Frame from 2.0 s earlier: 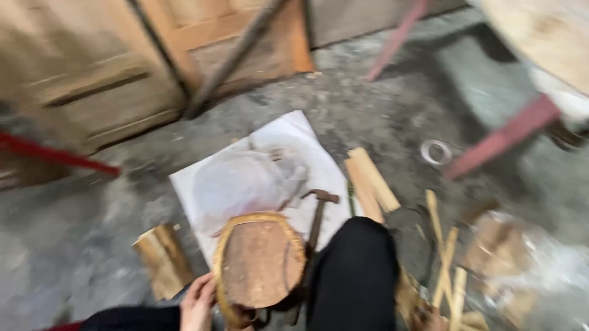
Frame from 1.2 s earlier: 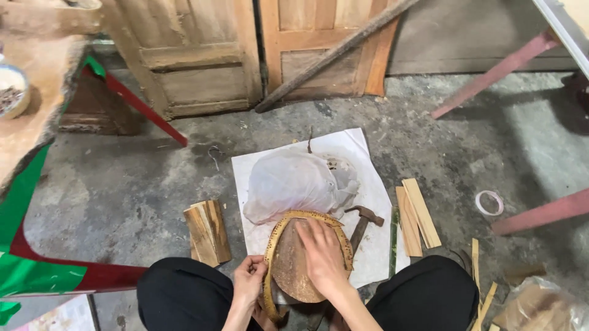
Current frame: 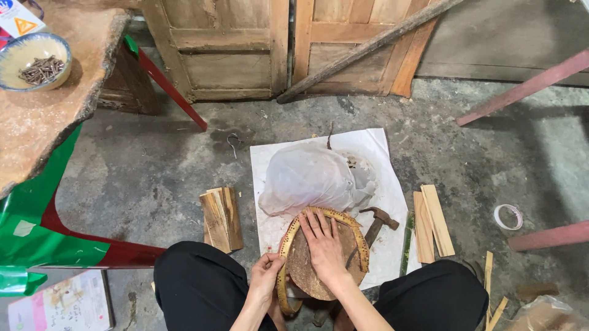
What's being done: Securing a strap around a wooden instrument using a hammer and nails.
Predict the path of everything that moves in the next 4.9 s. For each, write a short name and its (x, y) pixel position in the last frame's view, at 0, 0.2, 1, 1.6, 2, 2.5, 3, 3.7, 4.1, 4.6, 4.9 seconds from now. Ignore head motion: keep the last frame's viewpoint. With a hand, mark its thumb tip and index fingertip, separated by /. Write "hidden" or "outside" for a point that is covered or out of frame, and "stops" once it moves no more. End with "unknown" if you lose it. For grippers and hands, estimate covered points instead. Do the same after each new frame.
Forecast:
left hand: (281, 259)/(282, 259) (282, 259)/(282, 260) (283, 258)/(281, 261) (283, 259)/(281, 260) (285, 258)/(281, 251) (286, 261)/(287, 242) (285, 260)/(285, 241) (279, 260)/(281, 255) stops
right hand: (315, 244)/(301, 214) (316, 244)/(301, 214) (294, 242)/(303, 214) (294, 253)/(303, 217) (294, 251)/(304, 217) (295, 250)/(303, 217) (294, 248)/(301, 216) stops

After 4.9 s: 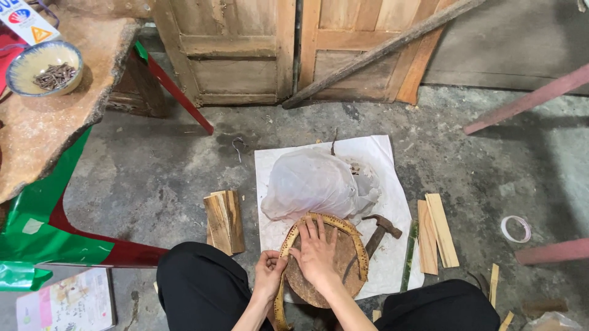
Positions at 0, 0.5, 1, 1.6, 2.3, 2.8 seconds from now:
round wooden drum body: (324, 262) (325, 262) (325, 262) (325, 264) (323, 267) (312, 267)
left hand: (285, 260)/(281, 257) (285, 261)/(283, 257) (285, 256)/(283, 253) (284, 259)/(283, 255) (283, 260)/(280, 258) (272, 260)/(269, 258)
right hand: (291, 249)/(302, 224) (292, 249)/(302, 221) (292, 247)/(302, 223) (297, 244)/(302, 224) (455, 258)/(448, 241) unknown

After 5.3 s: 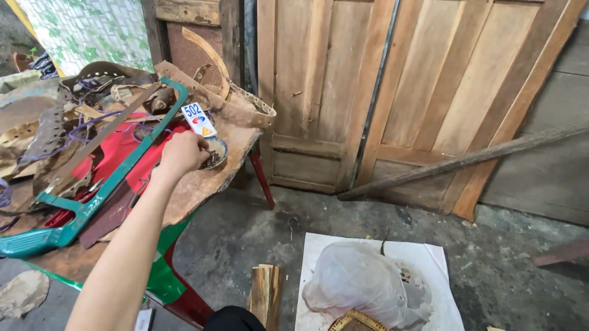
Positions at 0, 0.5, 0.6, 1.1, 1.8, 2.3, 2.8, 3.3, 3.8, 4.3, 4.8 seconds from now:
perforated tan strap: (349, 314) (349, 314) (349, 314) (349, 314) (352, 313) (354, 311) (354, 310) (355, 309) (353, 309) (352, 308) (356, 305)
small metal nail: hidden (206, 147) (206, 147) (257, 224) (326, 328) (332, 330) outside hidden hidden hidden hidden
left hand: (203, 156)/(203, 149) (200, 150)/(200, 147) (199, 147)/(200, 147) (272, 258)/(268, 251) (323, 325)/(328, 324) outside/(331, 328) outside stops

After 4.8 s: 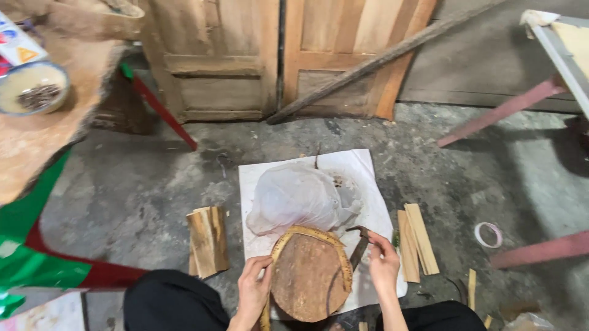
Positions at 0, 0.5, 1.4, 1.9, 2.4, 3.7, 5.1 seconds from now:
round wooden drum body: (310, 275) (312, 266) (306, 284) stops
rusty claw hammer: (359, 249) (361, 250) (378, 242) (294, 282) (295, 284) stops
left hand: (271, 269)/(271, 262) (270, 270)/(271, 267) (268, 278)/(268, 272) (265, 281)/(264, 275) (264, 282)/(264, 276) stops
right hand: (373, 250)/(370, 235) (345, 256)/(364, 264) (372, 273)/(368, 260) (296, 310)/(299, 287) stops

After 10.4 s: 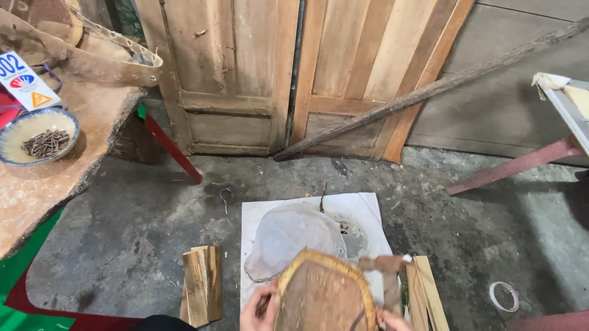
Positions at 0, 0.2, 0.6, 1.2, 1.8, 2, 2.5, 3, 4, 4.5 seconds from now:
round wooden drum body: (324, 300) (333, 261) (329, 236) (326, 235) stops
perforated tan strap: (303, 256) (313, 206) (313, 191) (311, 191) stops
rusty claw hammer: (391, 287) (397, 244) (377, 222) (357, 225) (299, 224) (302, 220) (300, 223) (301, 221) (300, 224) (312, 223)
left hand: (278, 299)/(278, 294) (288, 245)/(290, 240) (293, 221)/(293, 217) (293, 219)/(293, 215) stops
right hand: (386, 303)/(384, 311) (389, 262)/(377, 261) (372, 233)/(364, 233) (342, 252)/(340, 245) (300, 248)/(307, 227) (303, 247)/(313, 225) (302, 247)/(309, 227) (302, 248)/(311, 225) (301, 244)/(310, 225) (308, 244)/(319, 228)

